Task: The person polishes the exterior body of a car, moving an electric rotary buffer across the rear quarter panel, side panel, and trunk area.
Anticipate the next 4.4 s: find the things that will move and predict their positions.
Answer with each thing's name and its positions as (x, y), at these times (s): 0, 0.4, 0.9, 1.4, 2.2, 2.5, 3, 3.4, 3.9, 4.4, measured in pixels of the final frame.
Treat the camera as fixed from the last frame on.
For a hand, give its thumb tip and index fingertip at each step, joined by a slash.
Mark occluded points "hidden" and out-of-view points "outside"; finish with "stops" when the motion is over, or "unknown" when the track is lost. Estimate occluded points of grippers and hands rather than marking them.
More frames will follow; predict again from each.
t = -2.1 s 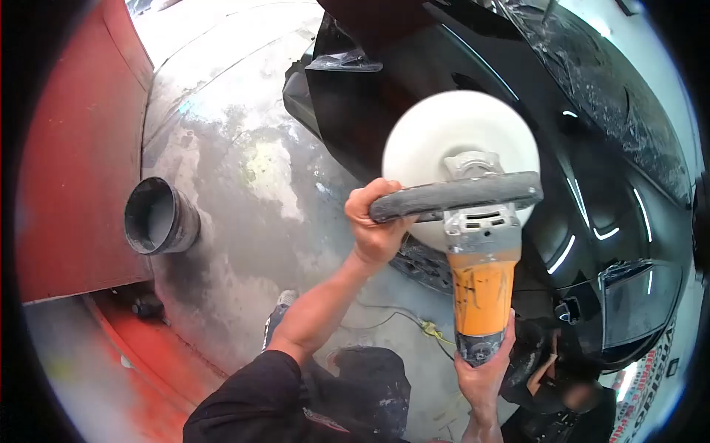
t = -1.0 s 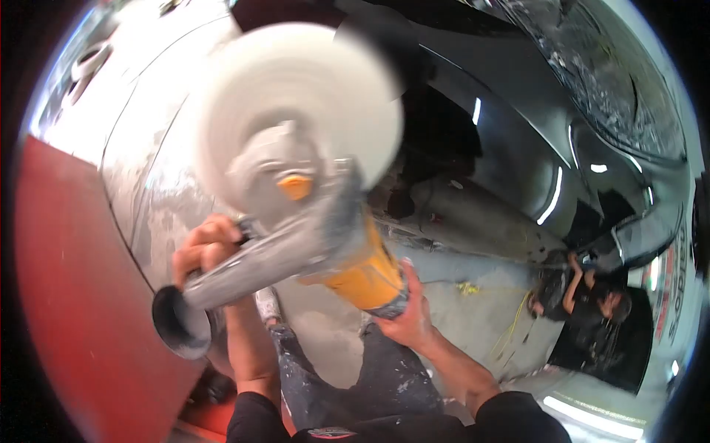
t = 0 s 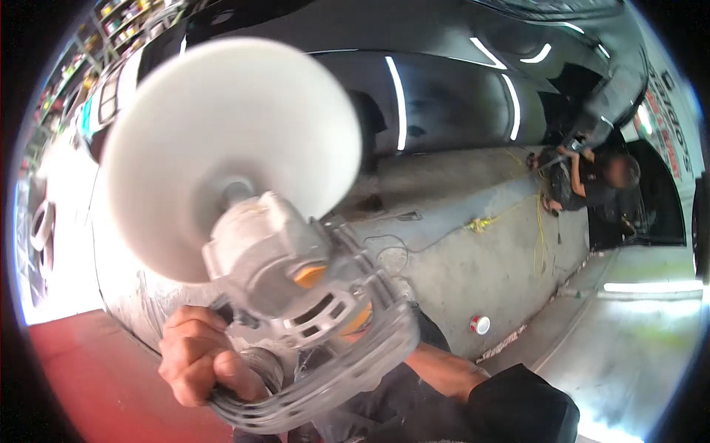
orange rotary buffer with white pad: (277, 249) (500, 194) (572, 161) (645, 116) (611, 118) (553, 151) (591, 144) (409, 28) hidden (542, 195)
left hand: (226, 352)/(220, 359) (558, 245)/(519, 226) (609, 164)/(615, 155) (667, 107)/(667, 102) (642, 120)/(647, 126) (603, 187)/(611, 195) (617, 175)/(621, 177) (123, 87)/(104, 112) unknown
right hand: (338, 328)/(350, 281) (432, 310)/(458, 274) (511, 283)/(528, 256) (609, 211)/(612, 184) (598, 243)/(604, 200) (561, 292)/(566, 232) (604, 278)/(609, 223) (593, 340)/(590, 219) (353, 389)/(270, 107) (505, 358)/(533, 306)

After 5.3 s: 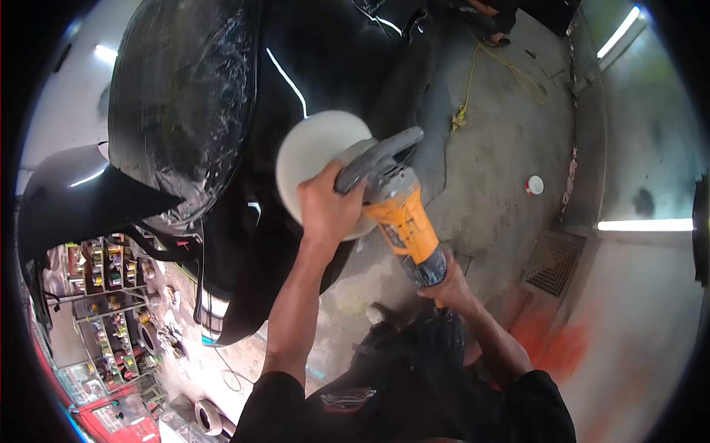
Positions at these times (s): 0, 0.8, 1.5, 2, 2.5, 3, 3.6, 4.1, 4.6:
orange rotary buffer with white pad: (377, 188) (381, 122) (396, 93) (428, 57) (442, 105) (425, 175) (442, 142) (456, 117) (453, 120)
left hand: (359, 178)/(350, 175) (368, 125)/(355, 121) (382, 69)/(373, 56) (419, 30)/(413, 22) (447, 90)/(442, 78) (437, 165)/(435, 156) (449, 133)/(446, 123) (463, 98)/(459, 93) (463, 107)/(461, 98)
right hand: (419, 289)/(429, 250) (454, 220)/(454, 182) (434, 214)/(441, 184) (460, 159)/(463, 138) (463, 201)/(463, 176) (456, 260)/(447, 234) (443, 219)/(443, 203) (455, 185)/(455, 173) (464, 191)/(458, 175)

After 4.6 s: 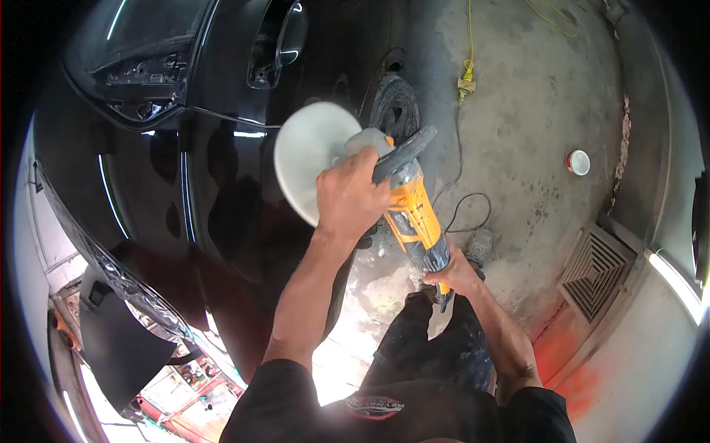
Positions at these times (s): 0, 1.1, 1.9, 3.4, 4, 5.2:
orange rotary buffer with white pad: (390, 177) (320, 211) (300, 260) hidden hidden (50, 147)
left hand: (385, 175)/(375, 160) (282, 255)/(272, 265) (263, 306)/(253, 319) unknown
right hand: (426, 276)/(427, 239) (404, 297)/(408, 247) (405, 326)/(405, 279) unknown

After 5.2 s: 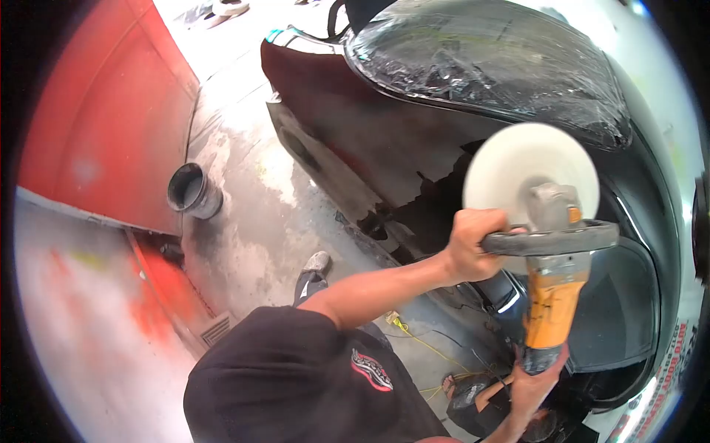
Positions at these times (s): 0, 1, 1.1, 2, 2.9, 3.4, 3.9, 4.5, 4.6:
orange rotary buffer with white pad: (551, 238) (277, 67) (282, 71) (277, 63) (232, 81) (262, 107) (245, 107) (220, 79) (225, 82)
left hand: (522, 233)/(497, 241) (242, 64)/(244, 68) (244, 67)/(246, 72) (247, 69)/(240, 69) (200, 78)/(195, 76) (178, 109)/(181, 94) (192, 88)/(198, 76) (202, 66)/(206, 59) (207, 67)/(211, 63)
right hand: (521, 364)/(561, 334) (310, 141)/(333, 107) (311, 144)/(335, 109) (267, 134)/(302, 98) (206, 153)/(245, 126) (220, 224)/(253, 217) (193, 181)/(214, 183) (179, 102)/(194, 118) (186, 105)/(200, 122)

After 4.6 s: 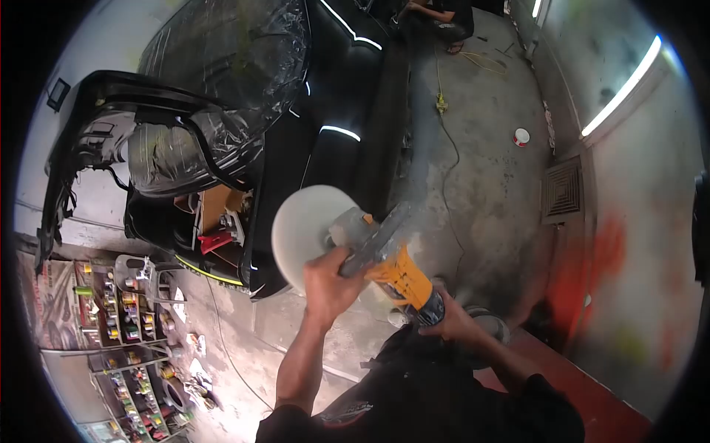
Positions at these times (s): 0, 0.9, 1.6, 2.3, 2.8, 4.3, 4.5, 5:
orange rotary buffer with white pad: (366, 249) (317, 315) (308, 342) (301, 345) (307, 336) (341, 315) (337, 319) (347, 306)
left hand: (366, 262)/(355, 258) (301, 353)/(292, 351) (287, 380)/(286, 381) (279, 392)/(282, 377) (284, 380)/(281, 370) (326, 356)/(329, 354) (321, 362)/(327, 358) (342, 332)/(331, 328)
right hand: (421, 330)/(427, 288) (344, 390)/(365, 358) (304, 393)/(326, 375) (302, 379)/(323, 366) (307, 366)/(329, 356) (348, 364)/(365, 346) (347, 370)/(364, 351) (367, 372)/(382, 344)

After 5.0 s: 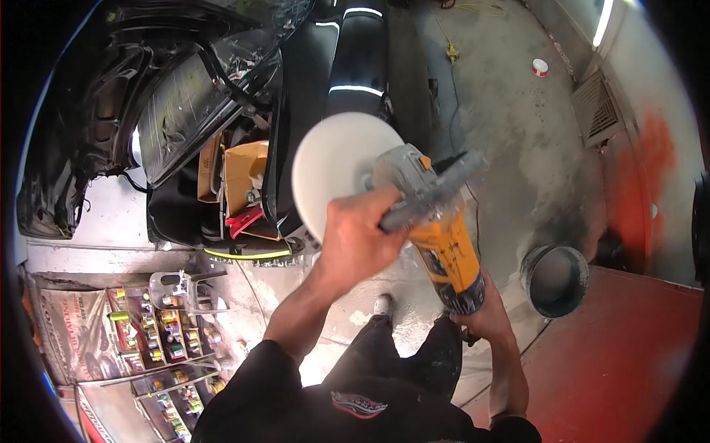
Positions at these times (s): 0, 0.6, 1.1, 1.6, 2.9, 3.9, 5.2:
orange rotary buffer with white pad: (413, 199) (414, 112) (467, 88) (518, 163) (505, 196) (496, 179) (464, 142)
left hand: (416, 216)/(397, 210) (412, 88)/(398, 84) (489, 73)/(484, 66) (534, 194)/(530, 185) (517, 223)/(518, 217) (513, 203)/(510, 201) (496, 139)/(482, 134)
right hand: (452, 315)/(466, 270) (484, 246)/(490, 201) (514, 184)/(516, 156) (546, 293)/(543, 297) (594, 307)/(596, 310) (575, 290)/(585, 274) (529, 239)/(513, 205)

